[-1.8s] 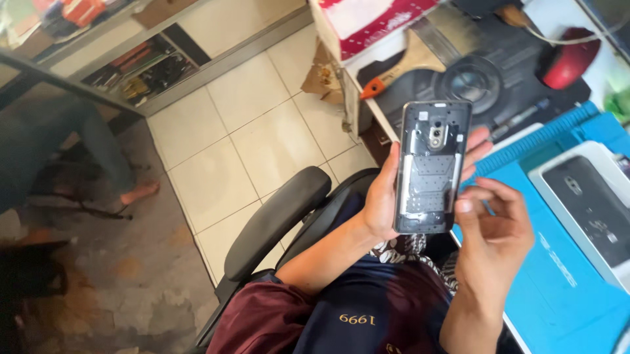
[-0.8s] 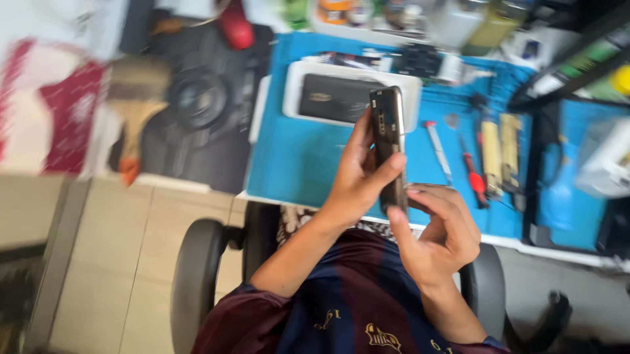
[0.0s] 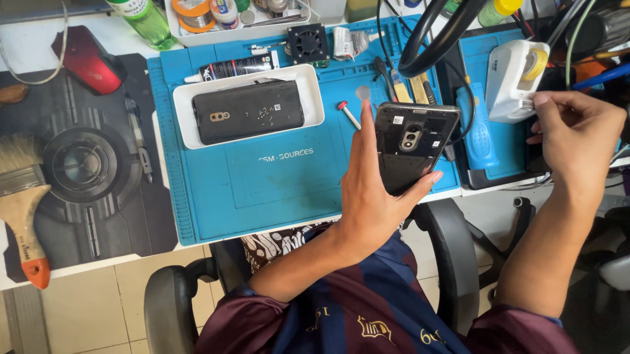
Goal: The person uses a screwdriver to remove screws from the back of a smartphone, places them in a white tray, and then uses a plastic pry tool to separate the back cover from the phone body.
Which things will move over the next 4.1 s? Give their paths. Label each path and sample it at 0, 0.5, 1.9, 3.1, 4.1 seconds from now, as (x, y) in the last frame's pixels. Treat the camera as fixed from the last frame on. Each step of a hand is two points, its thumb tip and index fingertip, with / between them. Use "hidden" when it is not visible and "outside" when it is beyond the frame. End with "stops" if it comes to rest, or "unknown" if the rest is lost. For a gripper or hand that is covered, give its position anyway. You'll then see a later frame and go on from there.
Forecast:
smartphone with exposed back: (408, 149) (411, 153) (410, 178) (328, 237) (308, 239)
small piece of clear tape: hidden hidden (527, 116) (344, 248) (317, 244)
left hand: (439, 176)/(361, 102) (439, 181)/(366, 108) (433, 200)/(407, 113) (313, 276)/(341, 215) (298, 279)/(303, 245)
right hand: (538, 99)/(538, 101) (538, 102)/(532, 103) (526, 119)/(530, 120) (364, 249)/(350, 235) (332, 248)/(332, 234)

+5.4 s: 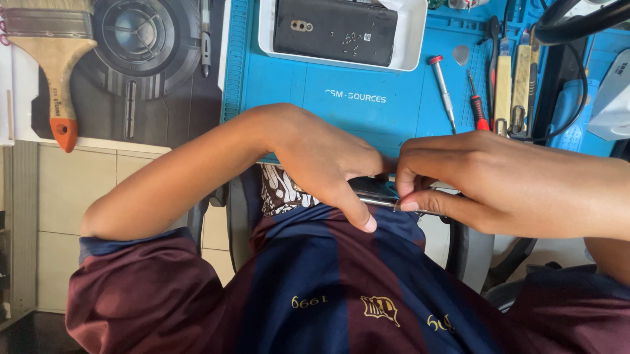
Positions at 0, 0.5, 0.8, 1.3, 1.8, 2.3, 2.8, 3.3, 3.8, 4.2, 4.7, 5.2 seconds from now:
smartphone with exposed back: (379, 194) (378, 193) (378, 193) (377, 200) (381, 182) (398, 178) (407, 169) (418, 139) (360, 159) (338, 109) (344, 100) (340, 94)
silver screwdriver with red cap: (444, 92) (444, 92) (444, 92) (444, 92) (444, 92) (444, 92) (444, 92) (444, 92) (444, 92) (445, 96) (424, 134) (405, 136)
left hand: (365, 232)/(343, 193) (365, 232)/(347, 196) (363, 230)/(343, 197) (353, 236)/(342, 201) (353, 221)/(404, 155) (370, 226)/(423, 126) (374, 209)/(427, 82) (403, 205)/(420, 58) (371, 155)/(374, 113) (343, 118)/(320, 58) (348, 109)/(327, 65) (347, 106)/(326, 66)
right hand: (414, 208)/(412, 201) (412, 213)/(411, 200) (406, 218)/(405, 196) (386, 219)/(399, 171) (396, 242)/(385, 201) (404, 202)/(394, 183) (414, 197)/(415, 195) (423, 177)/(429, 182) (442, 99)/(464, 77) (451, 102)/(457, 72) (406, 117)/(434, 113) (388, 119)/(452, 99)

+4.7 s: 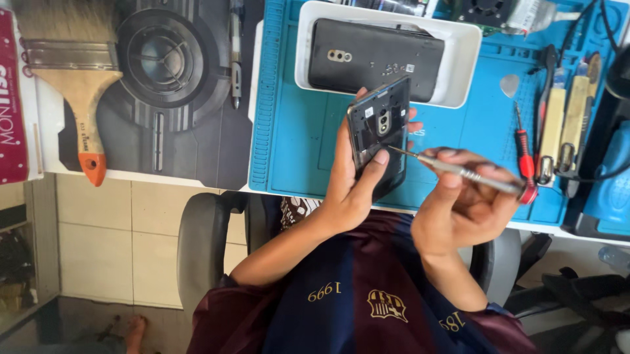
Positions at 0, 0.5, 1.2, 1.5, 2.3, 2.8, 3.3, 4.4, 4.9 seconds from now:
silver screwdriver with red cap: (465, 174) (444, 156) (439, 145) (424, 137) (439, 149) (433, 149) (427, 147) (440, 143) (499, 103)
right hand: (452, 168)/(486, 166) (430, 165)/(513, 162) (429, 170)/(498, 176) (419, 175)/(470, 169) (440, 190)/(534, 172) (462, 165)/(540, 163) (456, 191)/(500, 178) (434, 168)/(540, 154) (444, 123)/(567, 105)

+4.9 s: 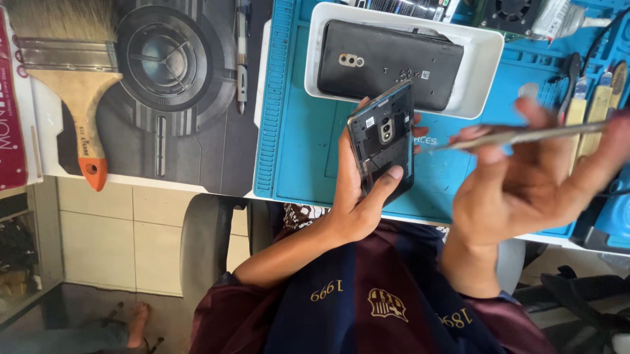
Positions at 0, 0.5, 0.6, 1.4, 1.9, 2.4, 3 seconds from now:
smartphone with exposed back: (384, 144) (373, 143) (372, 143) (393, 162) (401, 175) (413, 181) (431, 175)
silver screwdriver with red cap: (527, 136) (490, 30) (484, 24) (539, 118) (514, 137) stops
left hand: (400, 164)/(367, 105) (391, 161)/(353, 101) (392, 162)/(354, 100) (350, 143)/(383, 94) (358, 138)/(450, 159) (382, 183)/(448, 155) (429, 218)/(434, 149)
right hand: (460, 139)/(599, 135) (438, 74)/outside (433, 70)/outside (499, 149)/(520, 105) (500, 153)/(513, 120) (537, 142)/(540, 155) (610, 143)/(606, 140)

